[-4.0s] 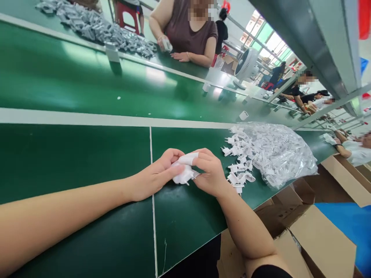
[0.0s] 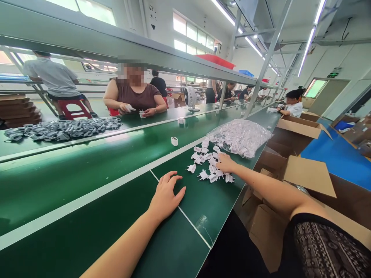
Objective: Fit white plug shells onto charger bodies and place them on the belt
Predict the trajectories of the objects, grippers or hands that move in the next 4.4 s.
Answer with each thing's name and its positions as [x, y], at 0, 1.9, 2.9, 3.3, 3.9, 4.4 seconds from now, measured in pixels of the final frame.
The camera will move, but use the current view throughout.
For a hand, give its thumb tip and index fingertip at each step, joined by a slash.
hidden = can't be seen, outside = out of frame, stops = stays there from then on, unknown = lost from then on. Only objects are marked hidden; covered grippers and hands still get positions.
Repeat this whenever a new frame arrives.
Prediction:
white charger body: [174, 141] hidden [178, 181] [174, 185] stops
white two-pin plug shell: hidden [189, 157] [182, 168] [177, 182] stops
right hand: [215, 162]/[216, 157] [189, 159]/[186, 158] [182, 169]/[180, 162] [182, 178]/[179, 176] [180, 178]/[177, 178] [181, 178]/[179, 180]

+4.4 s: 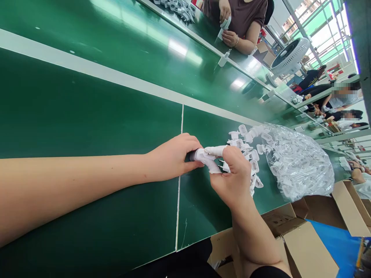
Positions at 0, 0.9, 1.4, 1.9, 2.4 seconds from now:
white charger body: [194, 156] [206, 158] [216, 150] [223, 154] [231, 150]
white two-pin plug shell: [201, 155] [208, 156] [211, 136] [219, 134] [225, 131]
left hand: [205, 164]/[201, 160] [206, 164]/[203, 160] [213, 155]/[209, 147] [211, 166]/[214, 130] [213, 157]/[212, 138]
right hand: [211, 155]/[207, 157] [214, 159]/[211, 159] [208, 159]/[224, 130] [211, 160]/[218, 139] [213, 158]/[222, 138]

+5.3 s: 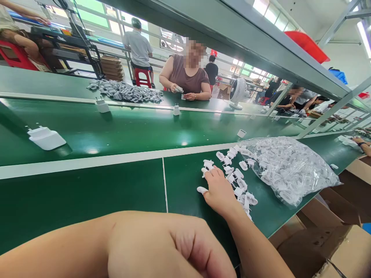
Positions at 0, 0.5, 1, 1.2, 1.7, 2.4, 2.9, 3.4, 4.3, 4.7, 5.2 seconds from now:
white charger body: [241, 134] [241, 134] [241, 134] [241, 134] [241, 134] [230, 136] [217, 163] [160, 216] [146, 216] [143, 219] [145, 213]
white two-pin plug shell: hidden hidden hidden hidden hidden hidden [206, 169] [182, 191] [169, 205] [174, 203] [167, 217]
white two-pin plug shell: hidden [197, 183] [192, 186] stops
right hand: [205, 188]/[204, 173] [211, 189]/[200, 177] [208, 185]/[204, 182] [210, 179]/[207, 170] [206, 184]/[205, 168] [205, 188]/[199, 178] [205, 172]/[201, 167] [183, 194]/[184, 184] [177, 201]/[175, 201] [171, 211]/[173, 186] [171, 211]/[171, 197]

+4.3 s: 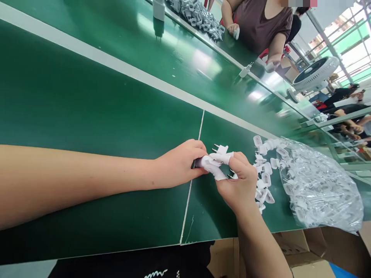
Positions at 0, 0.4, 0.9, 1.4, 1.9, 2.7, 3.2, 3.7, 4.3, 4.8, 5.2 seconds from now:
white charger body: [200, 163] [207, 165] [238, 167] hidden hidden hidden hidden hidden hidden hidden [208, 84]
white two-pin plug shell: [206, 161] [217, 165] [242, 177] hidden hidden hidden [256, 153] hidden [247, 154] [253, 151] [202, 76]
white two-pin plug shell: [221, 150] [221, 150] [221, 150] [221, 150] [221, 150] [221, 150] [221, 150] [221, 150] [221, 150] [216, 153] [211, 156]
left hand: [210, 171]/[209, 169] [209, 169]/[214, 165] [209, 167]/[223, 158] [224, 167]/[221, 146] [221, 166]/[225, 143] [221, 169]/[223, 155] [225, 165]/[219, 158] [225, 125]/[218, 161] [230, 167]/[216, 160] [220, 165]/[217, 150] [198, 93]/[196, 78]
right hand: [215, 162]/[214, 162] [208, 168]/[219, 147] [216, 170]/[222, 158] [216, 185]/[242, 147] [219, 181]/[244, 160] [221, 178]/[232, 174] [218, 181]/[227, 186] [217, 181]/[224, 188] [213, 180]/[225, 185] [214, 169]/[223, 164] [216, 167]/[214, 155]

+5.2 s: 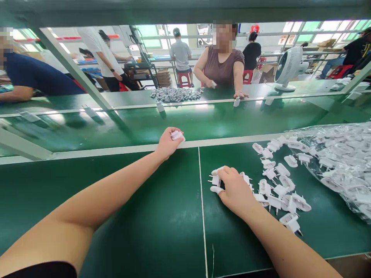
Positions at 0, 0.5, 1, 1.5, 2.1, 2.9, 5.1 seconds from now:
white charger body: [178, 137] [167, 128] [152, 124] [152, 124] [152, 124] [152, 124] hidden
white two-pin plug shell: [175, 134] [165, 124] [156, 124] [156, 124] [156, 124] [156, 124] hidden
white two-pin plug shell: [215, 180] [218, 178] [216, 176] [216, 169] [214, 174] [212, 168] [215, 167]
clear bag of plug shells: [339, 161] [339, 161] [339, 161] [339, 161] [339, 161] [339, 161] [368, 163]
left hand: [185, 140]/[179, 132] [172, 128]/[162, 123] [203, 158]/[200, 152] [214, 169]/[216, 170] [212, 170]/[211, 173] [210, 165]/[211, 170] [217, 163]/[212, 166]
right hand: [221, 188]/[214, 178] [228, 187]/[214, 177] [223, 182]/[212, 176] [216, 175]/[214, 165] [217, 172]/[214, 168] [224, 163]/[227, 155] outside

